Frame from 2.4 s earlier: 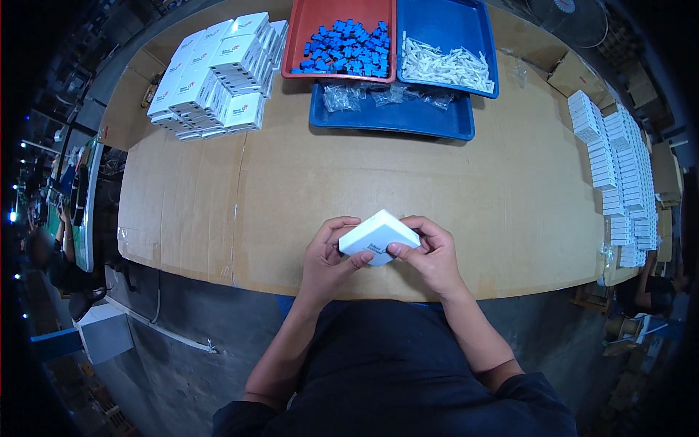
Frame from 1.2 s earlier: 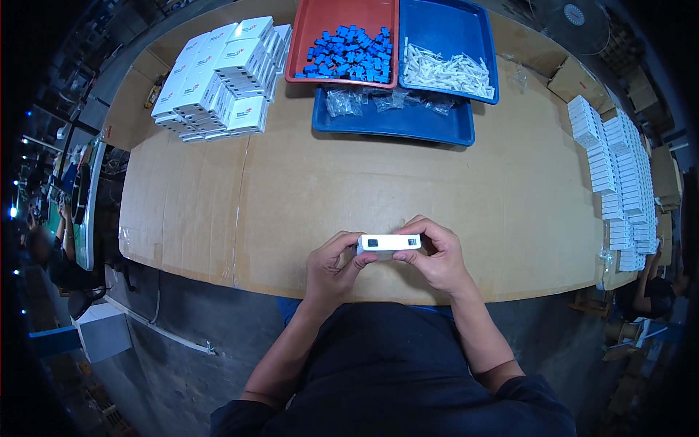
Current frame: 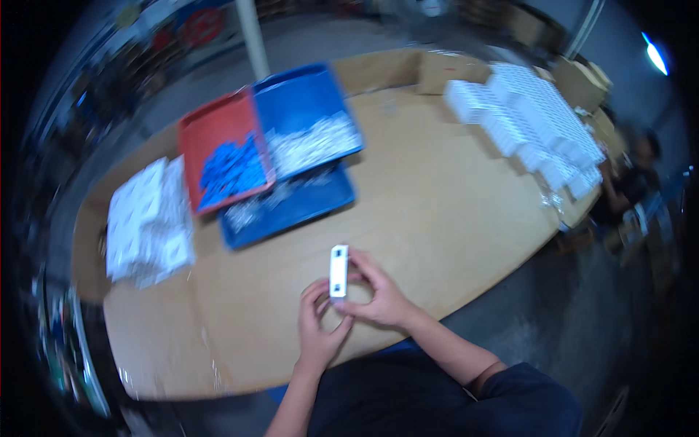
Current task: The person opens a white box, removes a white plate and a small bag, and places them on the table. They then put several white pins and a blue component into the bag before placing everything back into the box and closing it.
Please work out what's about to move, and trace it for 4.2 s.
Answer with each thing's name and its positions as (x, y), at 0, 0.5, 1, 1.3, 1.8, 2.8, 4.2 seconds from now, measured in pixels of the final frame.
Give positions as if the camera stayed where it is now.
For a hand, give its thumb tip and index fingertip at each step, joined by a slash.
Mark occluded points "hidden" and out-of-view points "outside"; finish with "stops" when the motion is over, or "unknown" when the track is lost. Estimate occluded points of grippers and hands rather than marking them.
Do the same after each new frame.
white plastic box with logo: (339, 273) (470, 212) (524, 121) (520, 105) (520, 107) hidden (526, 124)
left hand: (354, 312)/(330, 285) (403, 303)/(399, 282) (445, 277)/(439, 254) (448, 281)/(438, 257) (445, 289)/(438, 261) (452, 269)/(442, 250) (303, 345)/(291, 341)
right hand: (344, 301)/(354, 242) (476, 211)/(473, 202) (511, 121)/(536, 120) (509, 108)/(532, 104) (509, 104)/(524, 107) (415, 226)/(412, 221) (521, 129)/(535, 129)

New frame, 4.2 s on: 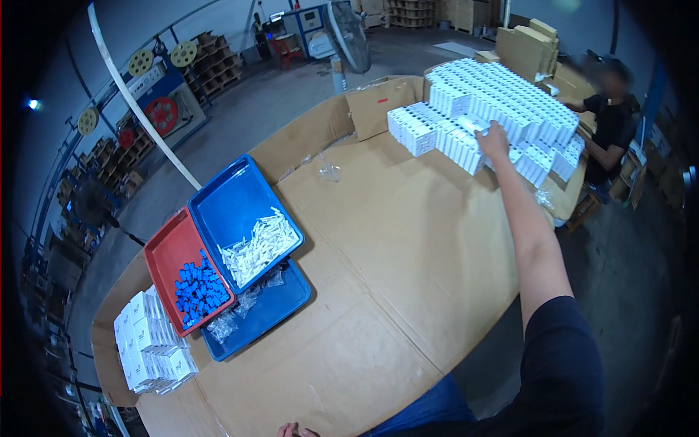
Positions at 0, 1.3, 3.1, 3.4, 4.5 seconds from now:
white plastic box with logo: (478, 125) (466, 109) hidden hidden hidden
left hand: (303, 429)/(293, 426) (300, 431)/(289, 428) outside unknown
right hand: (475, 133)/(491, 125) (457, 114)/(470, 101) (112, 289)/(113, 282) (140, 300)/(141, 291) (103, 283)/(97, 276)

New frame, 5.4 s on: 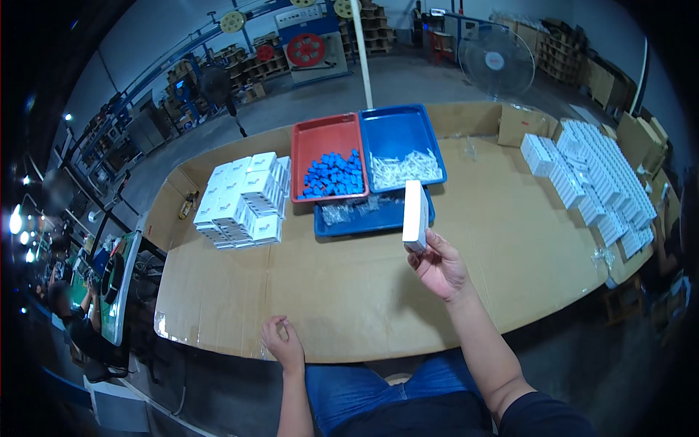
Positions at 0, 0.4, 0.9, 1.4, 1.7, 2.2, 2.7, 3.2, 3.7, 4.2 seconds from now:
white plastic box with logo: (415, 216) (401, 292) (375, 306) (394, 321) (396, 322) (395, 322) (392, 321) (376, 315) stops
left hand: (287, 324)/(285, 322) (392, 323)/(370, 280) (385, 313)/(362, 283) (383, 314)/(401, 312) (385, 314)/(406, 315) (386, 315)/(404, 316) (383, 316)/(400, 316) (377, 314)/(364, 293) (373, 322)/(359, 300) (378, 325)/(351, 299)
right hand: (431, 233)/(413, 226) (416, 287)/(396, 270) (391, 312)/(395, 296) (385, 344)/(388, 300) (387, 344)/(390, 302) (391, 343)/(390, 304) (395, 341)/(387, 303) (383, 328)/(378, 305) (383, 331)/(374, 310) (387, 322)/(378, 307)

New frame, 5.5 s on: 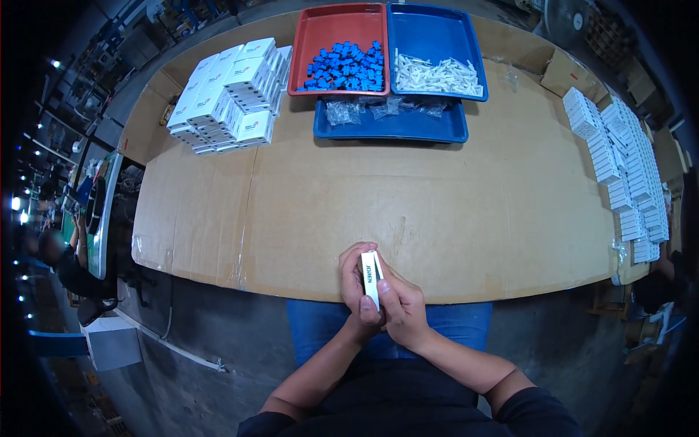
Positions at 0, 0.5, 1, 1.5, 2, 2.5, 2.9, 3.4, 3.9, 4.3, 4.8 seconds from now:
white plastic box with logo: (372, 279) (370, 257) (397, 277) (396, 280) (391, 256) (371, 256) (376, 256) (376, 257) (387, 252) (377, 258) (367, 258)
left hand: (366, 296)/(363, 244) (362, 278)/(362, 226) (369, 256)/(406, 255) (372, 257)/(405, 258) (396, 265)/(385, 236) (360, 251)/(377, 243) (369, 250)/(385, 247) (367, 249)/(385, 250) (397, 279)/(365, 216) (367, 252)/(356, 219) (341, 271)/(357, 224)
right hand: (379, 284)/(374, 254) (389, 279)/(386, 241) (387, 305)/(389, 252) (387, 309)/(392, 255) (421, 267)/(396, 227) (387, 279)/(384, 248) (392, 277)/(388, 250) (392, 276)/(389, 252) (406, 256)/(399, 240) (384, 278)/(387, 248) (375, 288)/(379, 253)

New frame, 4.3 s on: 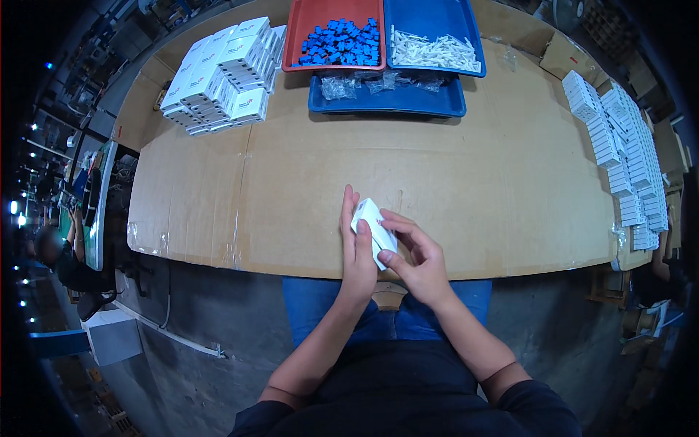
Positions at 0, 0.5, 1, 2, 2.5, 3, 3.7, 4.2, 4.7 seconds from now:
white plastic box with logo: (374, 232) (363, 231) (366, 236) (375, 251) (369, 253) (371, 236) (399, 235) (370, 234) (370, 233)
left hand: (363, 225)/(351, 192) (336, 243)/(352, 197) (339, 248)/(355, 200) (369, 271)/(365, 215) (358, 272)/(361, 217) (338, 221)/(364, 201) (370, 228)/(403, 225) (356, 223)/(360, 207) (364, 226)/(380, 226)
right hand: (380, 252)/(383, 221) (372, 263)/(375, 226) (378, 265)/(378, 230) (378, 256)/(379, 223) (375, 257)/(374, 225) (371, 272)/(384, 215) (395, 269)/(394, 215) (386, 263)/(377, 225) (388, 255)/(383, 228)

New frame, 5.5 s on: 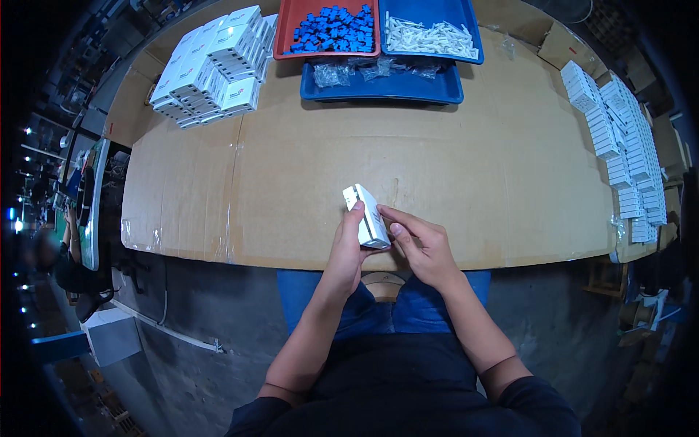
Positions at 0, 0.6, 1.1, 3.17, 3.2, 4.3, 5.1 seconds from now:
white plastic box with logo: (367, 216) (375, 222) (353, 227) (359, 226) (361, 228) (367, 221) (369, 218)
left hand: (354, 203)/(371, 199) (364, 226)/(351, 186) (333, 240)/(345, 195) (328, 222)/(350, 195) (331, 220)/(357, 197) (366, 223)/(356, 197) (368, 218)/(377, 208)
right hand: (394, 229)/(386, 211) (381, 237)/(382, 203) (363, 260)/(364, 222) (370, 253)/(378, 209) (369, 258)/(378, 208) (394, 248)/(388, 208) (384, 245)/(383, 217)

